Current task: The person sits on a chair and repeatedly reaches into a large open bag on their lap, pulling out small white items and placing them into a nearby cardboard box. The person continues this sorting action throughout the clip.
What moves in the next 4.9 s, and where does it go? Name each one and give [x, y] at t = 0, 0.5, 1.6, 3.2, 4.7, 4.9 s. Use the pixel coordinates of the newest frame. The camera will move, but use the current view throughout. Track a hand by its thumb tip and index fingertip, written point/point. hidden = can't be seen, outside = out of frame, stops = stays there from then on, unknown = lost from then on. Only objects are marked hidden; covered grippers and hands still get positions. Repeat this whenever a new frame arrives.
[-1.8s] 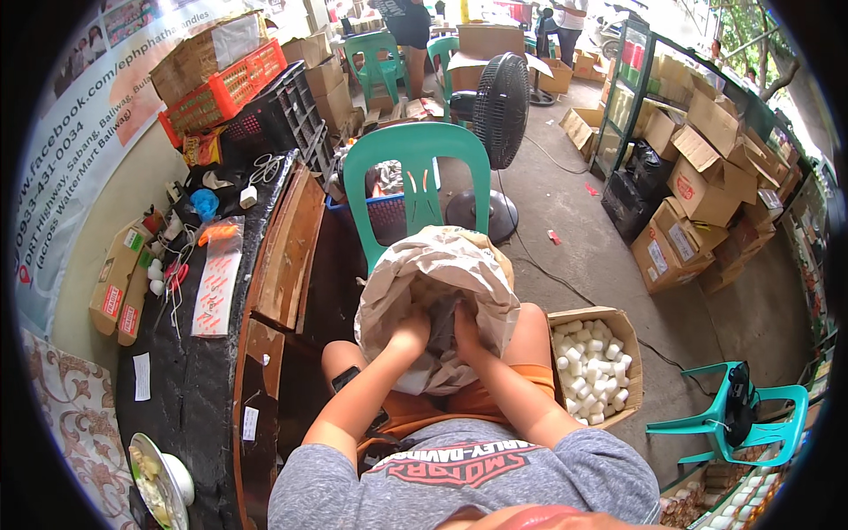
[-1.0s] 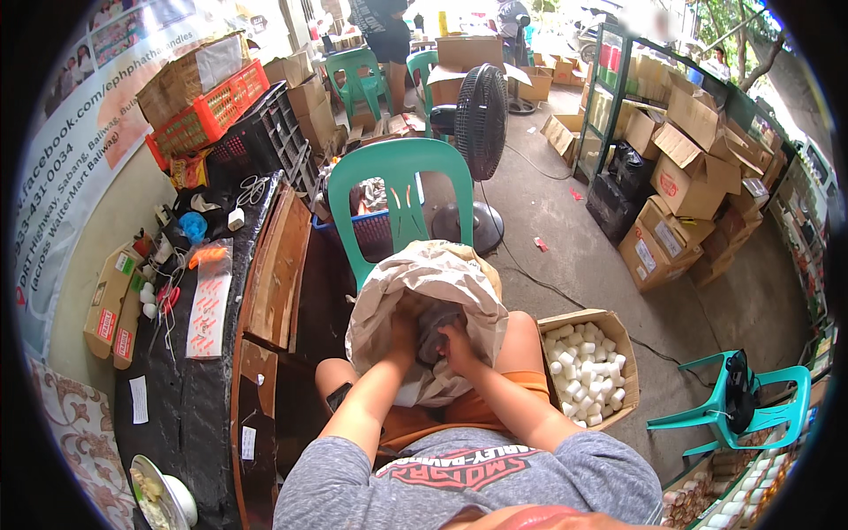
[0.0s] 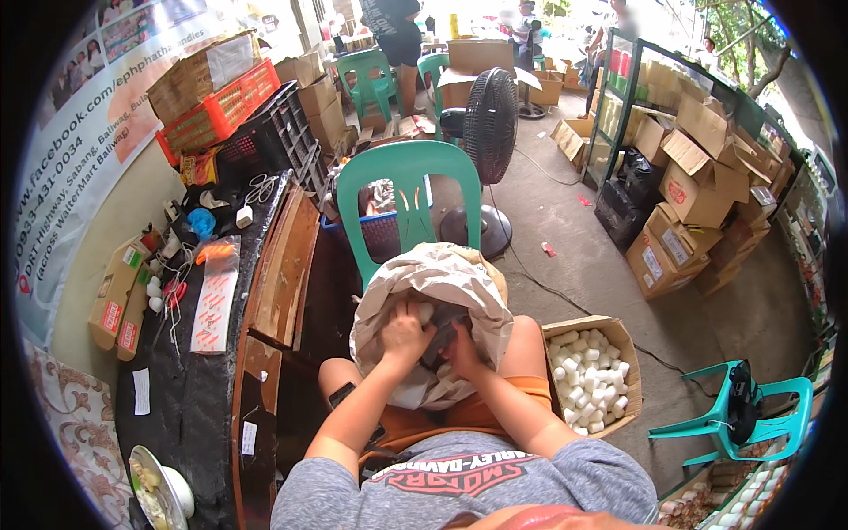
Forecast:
gray wiping cloth: [444, 334] [444, 336] [445, 343] [446, 346] [444, 352] [444, 356]
small white candle: [424, 313] [441, 341] hidden hidden [435, 336] [437, 340]
left hand: [431, 326]/[419, 309] [447, 354]/[433, 330] [440, 347]/[424, 330] [439, 363]/[435, 339] [435, 350]/[424, 324] [438, 350]/[429, 332]

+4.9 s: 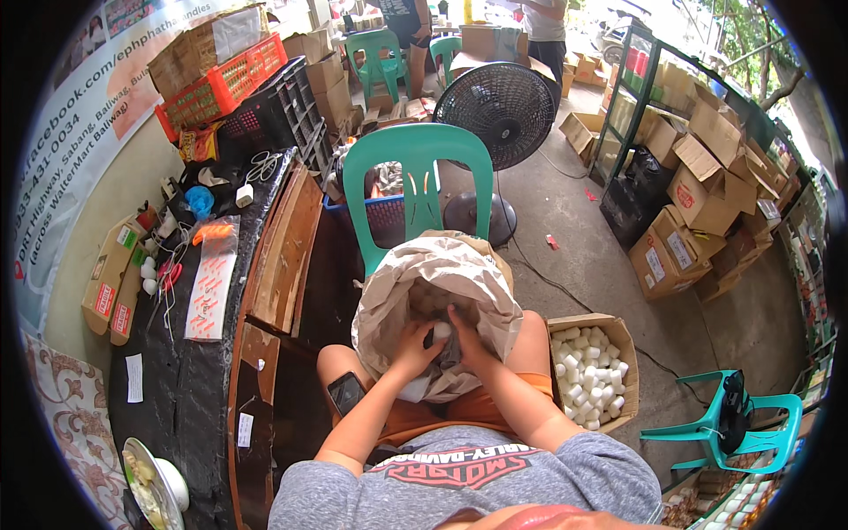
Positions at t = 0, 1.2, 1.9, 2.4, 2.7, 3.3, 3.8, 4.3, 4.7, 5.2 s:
gray wiping cloth: [448, 348] hidden [441, 345] [438, 344] [438, 343] [439, 344] [439, 343] [442, 324] [444, 331] [442, 332]
small white candle: [441, 331] [495, 299] hidden hidden hidden hidden hidden hidden hidden hidden
left hand: [442, 342]/[434, 323] [496, 315]/[479, 276] [451, 456]/[472, 453] [471, 464]/[491, 448] [444, 477]/[478, 456] [450, 474]/[480, 446] [466, 466]/[493, 428] [445, 368]/[449, 365] [431, 305]/[438, 294] [423, 306]/[431, 294]

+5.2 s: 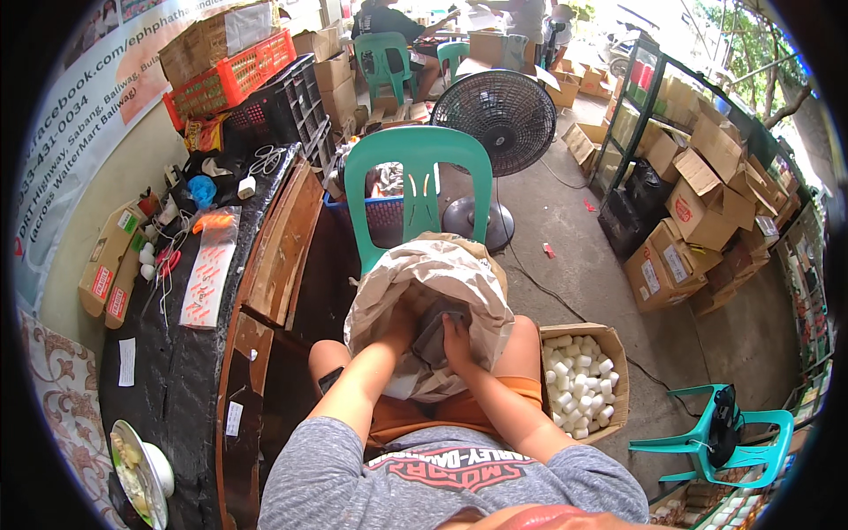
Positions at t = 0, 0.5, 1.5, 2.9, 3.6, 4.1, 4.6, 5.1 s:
small white candle: hidden hidden hidden hidden [442, 306] [445, 327] [434, 333] [440, 330]
left hand: [420, 307]/[428, 295] [407, 309]/[409, 297] [417, 318]/[423, 304] [420, 328]/[416, 324] [440, 310]/[436, 308] [443, 345]/[427, 325] [434, 332]/[428, 330] [441, 340]/[430, 326]
right hand: [446, 316]/[448, 315] [437, 316]/[439, 314] [448, 316]/[445, 319] [453, 314]/[451, 317] [462, 316]/[446, 320] [455, 311]/[451, 308] [464, 307]/[458, 308] [445, 314]/[440, 313]

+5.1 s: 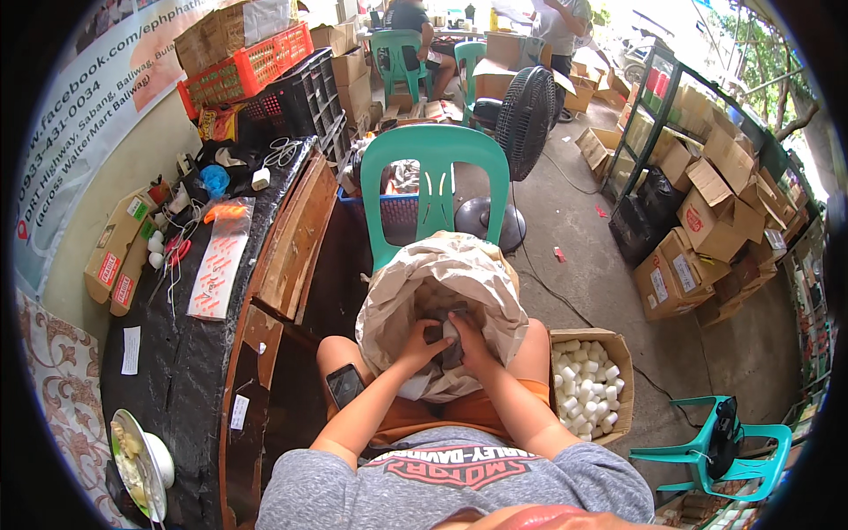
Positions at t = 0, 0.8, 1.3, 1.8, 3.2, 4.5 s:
gray wiping cloth: [450, 347] [447, 330] [457, 325] [447, 346] stops
small white candle: [449, 330] [459, 368] [444, 336] [447, 333] [450, 333] [445, 340]
right hand: [455, 314]/[449, 313] [460, 309]/[453, 312] [479, 309]/[465, 310] [458, 310]/[445, 317] stops

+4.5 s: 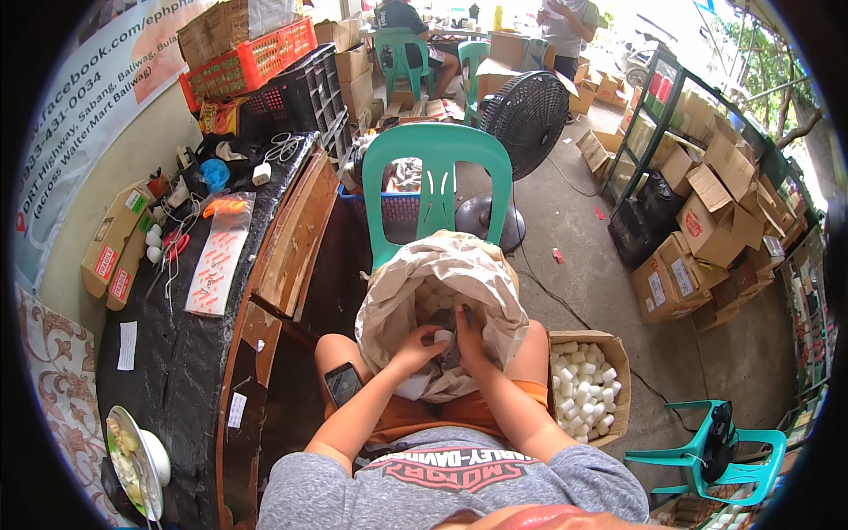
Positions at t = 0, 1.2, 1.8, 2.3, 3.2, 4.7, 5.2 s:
small white candle: [444, 339] [514, 342] hidden hidden hidden hidden hidden
left hand: [446, 344]/[440, 327] [489, 360]/[485, 322] [458, 289]/[459, 270] [451, 292]/[448, 275] [440, 327]/[439, 317] [434, 331]/[431, 320] [446, 341]/[437, 327]

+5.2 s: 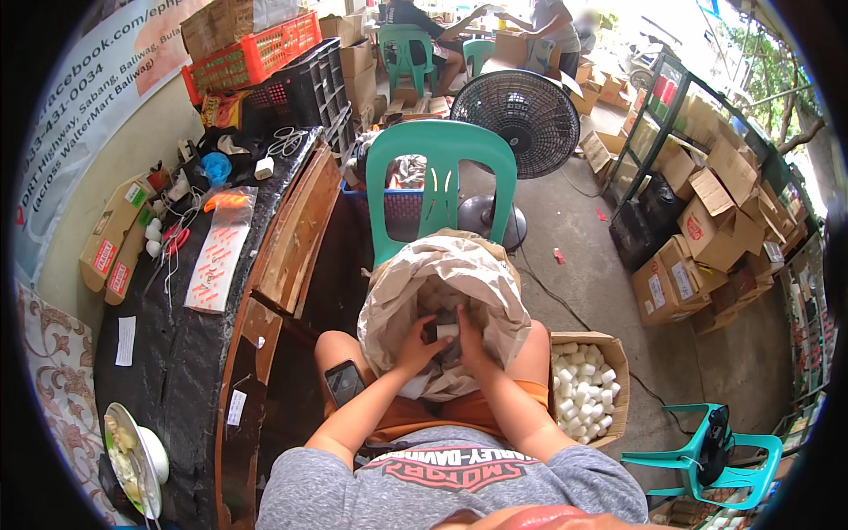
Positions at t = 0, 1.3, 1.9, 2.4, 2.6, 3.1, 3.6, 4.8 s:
small white candle: [447, 331] [449, 335] [452, 334] [431, 329] [436, 332] [449, 339] [499, 321] hidden
left hand: [447, 340]/[438, 325] [448, 343]/[447, 326] [445, 337]/[436, 317] [443, 339]/[435, 322] [447, 347]/[442, 323] [451, 346]/[442, 324] [497, 342]/[494, 312] [453, 283]/[453, 263]

